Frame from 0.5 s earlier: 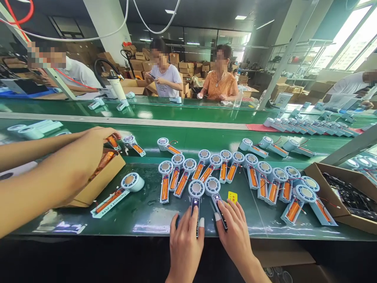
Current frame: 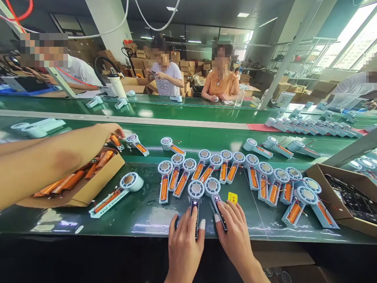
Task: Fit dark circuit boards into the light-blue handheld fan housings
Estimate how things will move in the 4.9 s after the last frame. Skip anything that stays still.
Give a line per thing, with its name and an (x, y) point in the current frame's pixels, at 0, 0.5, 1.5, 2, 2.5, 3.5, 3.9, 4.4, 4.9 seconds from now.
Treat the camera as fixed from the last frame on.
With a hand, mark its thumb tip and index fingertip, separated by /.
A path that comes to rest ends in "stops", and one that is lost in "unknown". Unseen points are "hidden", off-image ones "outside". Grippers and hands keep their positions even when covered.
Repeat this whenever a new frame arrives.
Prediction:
light-blue fan housing with circuit board: (195, 200) (196, 204) (226, 153) (239, 132) stops
light-blue fan housing with circuit board: (216, 198) (213, 199) (240, 154) (252, 134) stops
light-blue fan housing with orange battery: (201, 164) (201, 164) (201, 164) (201, 164) (201, 164) (201, 164) (202, 168) (206, 178) (205, 195)
light-blue fan housing with orange battery: (211, 168) (211, 168) (211, 168) (211, 168) (211, 168) (211, 168) (214, 170) (217, 173) (218, 188)
dark circuit board: hidden hidden hidden hidden hidden (176, 205) (180, 207) (180, 205) (204, 214)
left hand: (199, 223)/(198, 208) (193, 218)/(200, 208) (195, 210)/(202, 208) unknown
right hand: (221, 218)/(216, 204) (203, 220)/(209, 205) unknown

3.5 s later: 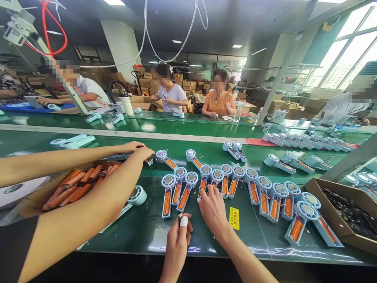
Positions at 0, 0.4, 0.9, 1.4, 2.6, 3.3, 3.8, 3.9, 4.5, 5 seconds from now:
light-blue fan housing with orange battery: (204, 178) (205, 182) (208, 192) (208, 210) (209, 220) (210, 224) (203, 227) (203, 227) (205, 225) (207, 228)
light-blue fan housing with orange battery: (216, 181) (216, 184) (219, 188) (219, 202) stops
dark circuit board: (180, 219) (183, 222) (183, 220) (207, 230) (197, 235) (196, 227) (181, 224) (177, 225) (191, 227) (194, 229)
left hand: (188, 218)/(192, 219) (189, 221)/(194, 221) (187, 221)/(189, 216) (210, 234)/(214, 220) (205, 231)/(210, 235) (207, 226)/(208, 230) (189, 220)/(185, 216) (183, 222)/(182, 219) (201, 226)/(199, 233) (205, 225)/(202, 238)
right hand: (203, 200)/(199, 193) (205, 199)/(203, 196) (217, 210)/(212, 210) (220, 213)/(217, 219) (213, 216)/(210, 218) (215, 218)/(212, 220) (208, 228)/(203, 227) (208, 227)/(202, 225) (207, 231)/(202, 234) (210, 235)/(203, 231)

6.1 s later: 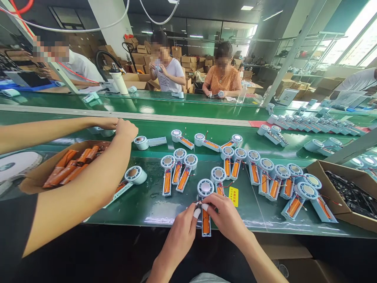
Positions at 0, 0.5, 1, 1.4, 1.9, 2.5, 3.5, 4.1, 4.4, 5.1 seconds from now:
dark circuit board: (197, 208) (196, 207) (196, 206) (198, 207) (190, 209) (189, 212) (193, 208) stops
left hand: (195, 212)/(204, 209) (192, 215)/(203, 212) (191, 213)/(200, 216) (190, 220)/(201, 212) (187, 214)/(191, 201) (188, 211)/(189, 208) (190, 213)/(193, 214) (189, 212)/(190, 201) (190, 212)/(194, 204) (193, 210)/(197, 206)
right hand: (206, 205)/(200, 207) (205, 207)/(197, 207) (204, 206)/(199, 209) (208, 202)/(195, 202) (199, 196)/(197, 199) (206, 197)/(200, 198) (204, 198)/(198, 197) (202, 201)/(198, 205) (203, 204)/(198, 207) (201, 203)/(195, 207)

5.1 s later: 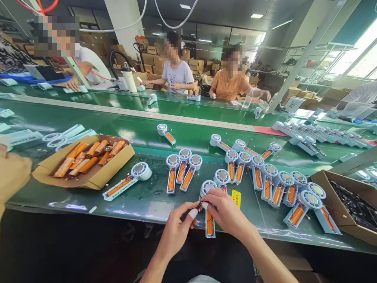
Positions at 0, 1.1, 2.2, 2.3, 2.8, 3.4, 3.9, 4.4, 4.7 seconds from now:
dark circuit board: (197, 208) (195, 209) (198, 206) (199, 206) (198, 209) (199, 213) (201, 214) (200, 214) (201, 210)
left hand: (197, 209)/(201, 205) (189, 219)/(207, 208) (195, 212)/(202, 203) (195, 213)/(203, 203) (194, 222)/(203, 205) (195, 217)/(206, 214) (196, 217)/(207, 217) (199, 216)/(205, 216) (200, 212)/(205, 211)
right hand: (206, 203)/(199, 206) (206, 197)/(203, 195) (210, 204)/(206, 207) (210, 203)/(206, 208) (206, 205)/(204, 211) (202, 211)/(201, 216) (205, 212)/(205, 219) (205, 211)/(207, 218) (205, 212)/(205, 215)

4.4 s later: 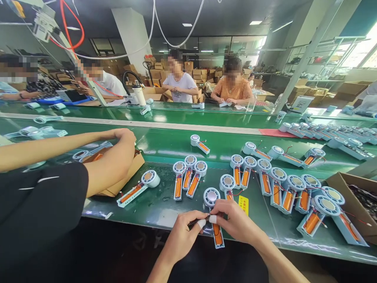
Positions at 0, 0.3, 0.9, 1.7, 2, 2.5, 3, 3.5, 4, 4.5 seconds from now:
light-blue fan housing with orange battery: (214, 215) (216, 212) (213, 213) (207, 215) (208, 216) (208, 213) (208, 212) (211, 212) (209, 209) (209, 206)
dark circuit board: (206, 219) (207, 216) (210, 236) (225, 234) (226, 240) (229, 220) (216, 238) (220, 224) (217, 220) (215, 219)
left hand: (205, 221)/(211, 222) (206, 217)/(211, 216) (198, 216)/(208, 214) (205, 207)/(212, 212) (216, 227)/(212, 210) (209, 214)/(209, 208) (210, 210)/(209, 209) (207, 208)/(213, 204) (208, 210)/(211, 205) (209, 208)/(206, 198)
right hand: (211, 216)/(213, 223) (211, 217)/(211, 220) (210, 217)/(209, 219) (217, 209)/(216, 216) (221, 213)/(215, 217) (223, 223)/(220, 210) (222, 245)/(219, 248) (216, 212)/(223, 237) (216, 226)/(215, 216) (217, 229)/(212, 204)

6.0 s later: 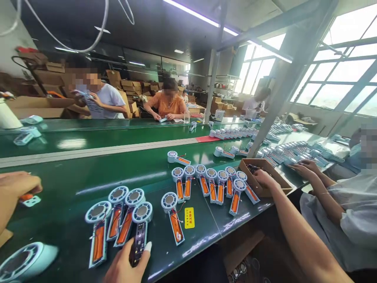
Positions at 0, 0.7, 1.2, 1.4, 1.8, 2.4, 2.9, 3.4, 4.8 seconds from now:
light-blue fan housing with orange battery: (173, 217) (173, 217) (173, 218) (172, 217) (165, 241) (165, 246) (164, 247) (165, 248) (164, 250)
dark circuit board: (138, 244) (132, 250) stops
dark circuit board: (253, 169) (175, 242) (151, 254) (151, 255) (148, 264) (146, 262) (140, 264) (148, 259) (141, 260)
left hand: (142, 245)/(139, 240) (172, 258)/(174, 239) (151, 256)/(159, 256) (152, 258)/(160, 254) (153, 257)/(161, 250) (156, 249)/(163, 248) (151, 250)/(158, 256) (153, 258)/(158, 261) (148, 254)/(152, 264)
right hand: (247, 172)/(250, 170) (175, 240)/(169, 238) (170, 218)/(172, 218) (172, 215)/(170, 218) (168, 242)/(161, 244) (163, 251)/(155, 248) (162, 251)/(151, 257) (164, 247)/(159, 252) (160, 253)/(149, 260)

